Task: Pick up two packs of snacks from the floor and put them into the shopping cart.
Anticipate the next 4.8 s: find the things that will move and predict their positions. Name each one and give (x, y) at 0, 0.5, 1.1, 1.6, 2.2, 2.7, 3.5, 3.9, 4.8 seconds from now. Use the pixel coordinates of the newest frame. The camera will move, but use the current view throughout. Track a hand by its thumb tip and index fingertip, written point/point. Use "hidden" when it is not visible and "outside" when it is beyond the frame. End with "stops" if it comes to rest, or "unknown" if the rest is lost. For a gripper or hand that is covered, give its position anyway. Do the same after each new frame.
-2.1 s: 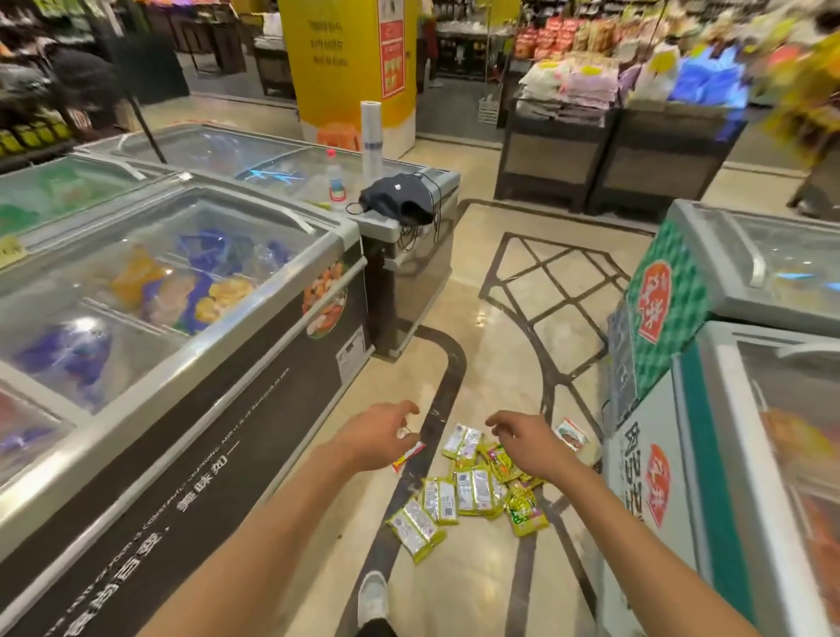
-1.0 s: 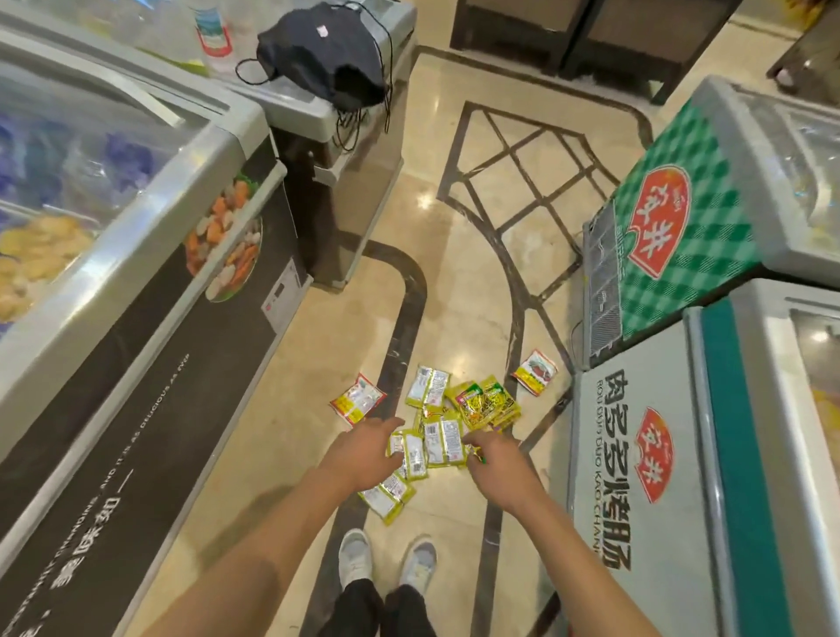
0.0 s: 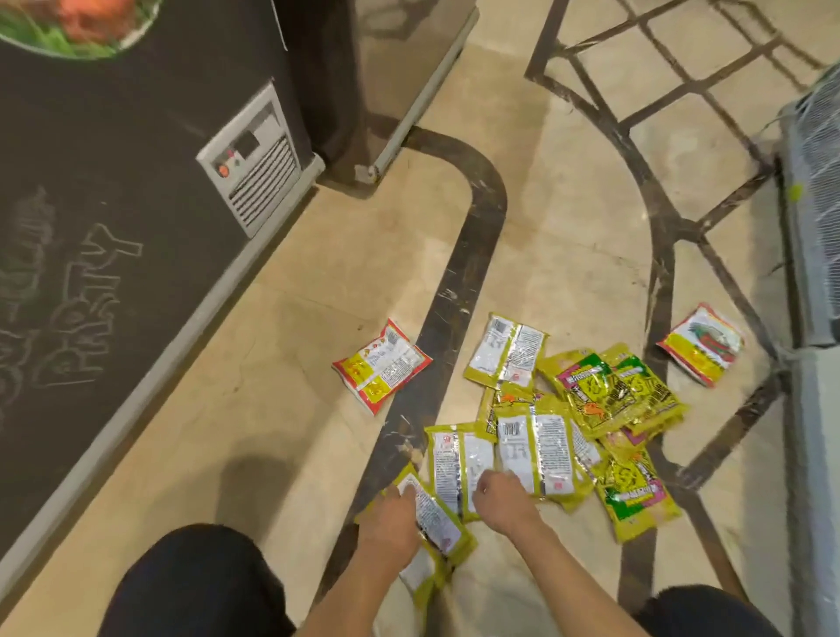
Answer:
yellow snack pack with white back: (425, 536) (428, 540) (431, 441) outside hidden hidden hidden hidden hidden
yellow snack pack with white back: (459, 468) (458, 469) (465, 386) outside hidden hidden hidden hidden hidden
left hand: (404, 529)/(407, 491) (401, 520)/(396, 496) (406, 417)/(417, 393) outside unknown
right hand: (479, 493)/(481, 495) (468, 489)/(467, 477) (482, 402)/(479, 402) outside unknown

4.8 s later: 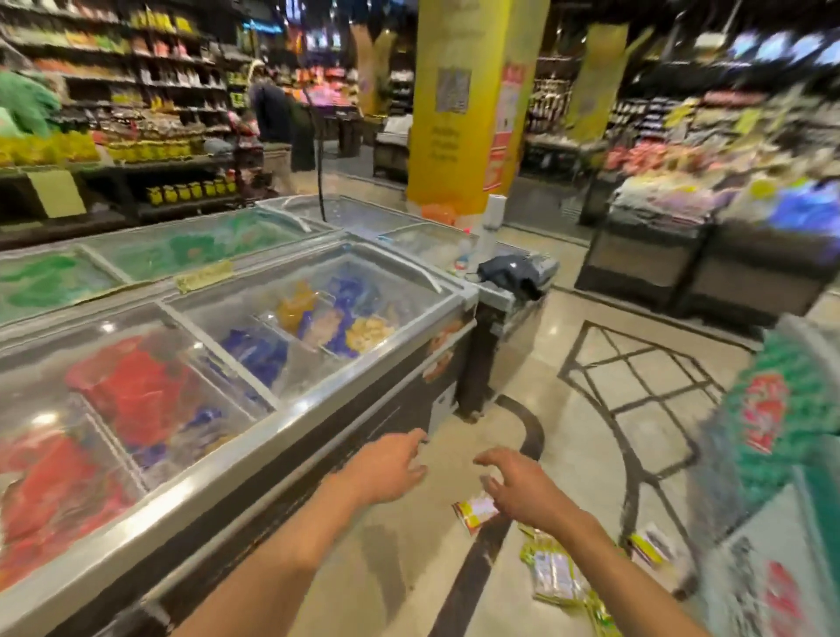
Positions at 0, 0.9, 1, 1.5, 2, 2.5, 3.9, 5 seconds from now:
yellow snack pack with white back: (555, 575) (555, 575) (555, 575) (555, 575) (555, 575) (555, 575) (552, 566) (594, 373)
yellow-green snack pack: (584, 546) (584, 546) (584, 546) (584, 546) (584, 546) (584, 546) (582, 546) (632, 390)
left hand: (430, 466)/(430, 436) (644, 474)/(642, 457) (639, 464)/(638, 449) (620, 421)/(621, 414) (606, 428)/(606, 423) (590, 484)/(592, 480) (532, 604)/(537, 596) (596, 356)/(585, 358)
right hand: (485, 477)/(478, 461) (726, 519)/(713, 511) (732, 518)/(717, 508) (714, 474)/(703, 467) (681, 463)/(673, 462) (639, 500)/(632, 499) (580, 571)/(585, 566) (645, 381)/(646, 383)

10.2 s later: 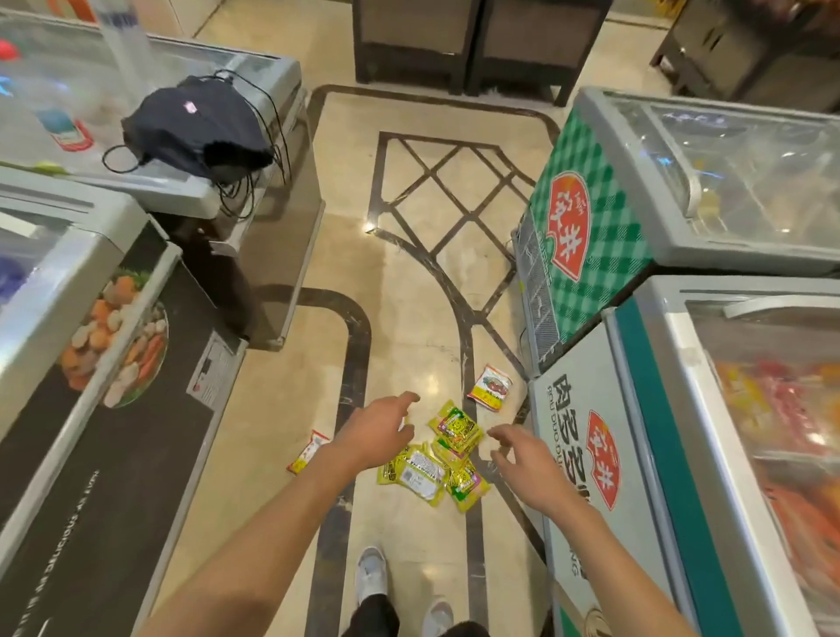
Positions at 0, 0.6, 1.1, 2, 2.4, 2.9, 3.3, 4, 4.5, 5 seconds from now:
yellow-green snack pack: (391, 469) (391, 469) (391, 469) (403, 449) (413, 415) (399, 319) (362, 307) outside hidden hidden
yellow snack pack with white back: (423, 474) (423, 474) (423, 474) (423, 465) (435, 429) (441, 344) (435, 317) outside hidden hidden
left hand: (410, 423)/(416, 395) (415, 446)/(420, 435) (397, 467)/(397, 460) (398, 461)/(402, 458) (403, 427)/(409, 421) (383, 335)/(388, 341) (343, 279)/(354, 285) outside unknown
right hand: (494, 452)/(487, 432) (465, 456)/(459, 450) (421, 472)/(422, 461) (432, 463)/(434, 457) (446, 432)/(450, 425) (459, 350)/(467, 335) (459, 321)/(472, 308) outside unknown

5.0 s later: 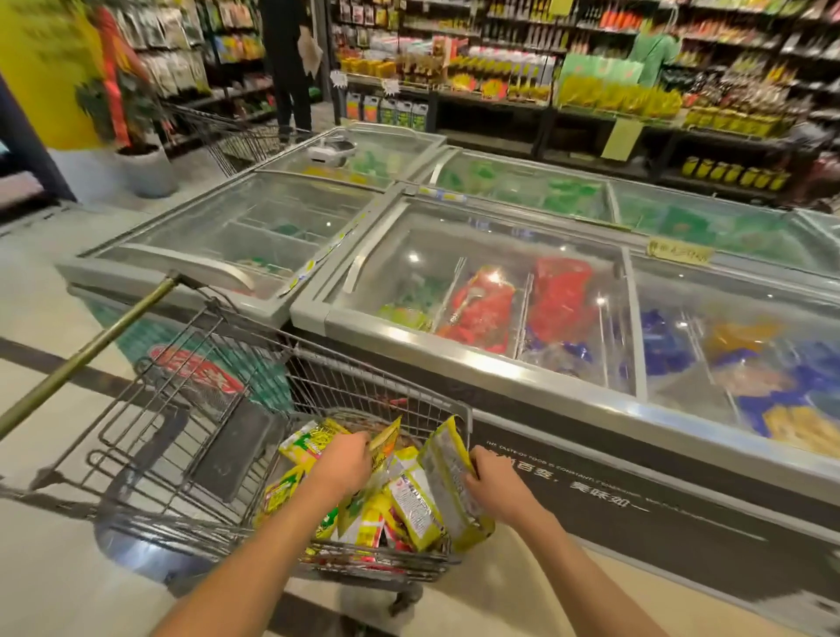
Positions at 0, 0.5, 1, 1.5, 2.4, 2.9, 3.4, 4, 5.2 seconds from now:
yellow snack pack with white back: (454, 483) (415, 487) hidden hidden hidden hidden hidden hidden hidden
left hand: (358, 450)/(364, 454) (384, 422)/(392, 426) (635, 453)/(635, 424) outside outside outside outside outside outside
right hand: (468, 470)/(475, 476) (464, 443)/(469, 450) (692, 496)/(687, 481) outside outside outside outside outside outside

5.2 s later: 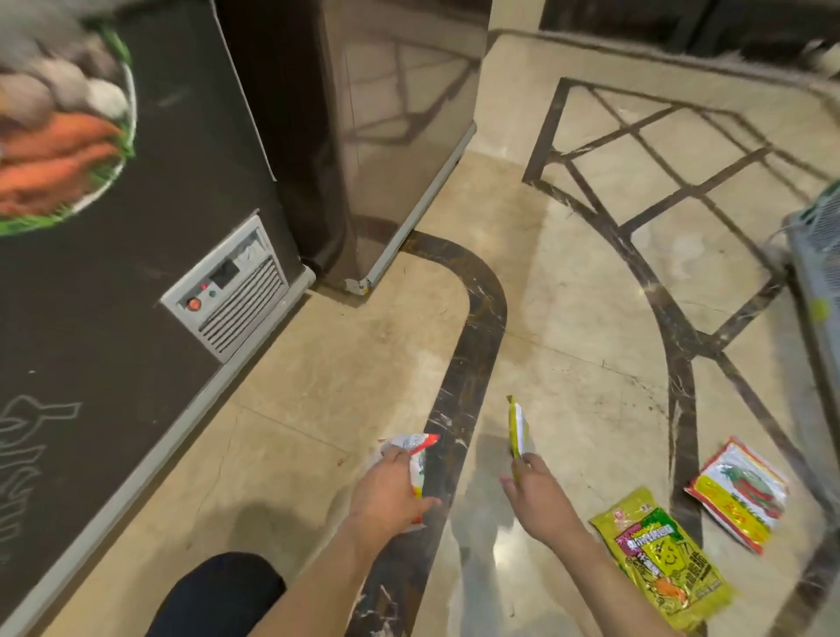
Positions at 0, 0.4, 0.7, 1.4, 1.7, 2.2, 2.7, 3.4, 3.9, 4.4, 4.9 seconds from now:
red-edged white and yellow snack pack: (411, 466) (493, 269) hidden hidden hidden hidden hidden hidden hidden hidden hidden
yellow snack pack with white back: (517, 433) (547, 296) hidden hidden hidden hidden hidden hidden hidden hidden hidden
left hand: (441, 499)/(415, 450) (517, 382)/(486, 264) unknown
right hand: (504, 477)/(512, 474) (562, 334)/(562, 319) unknown

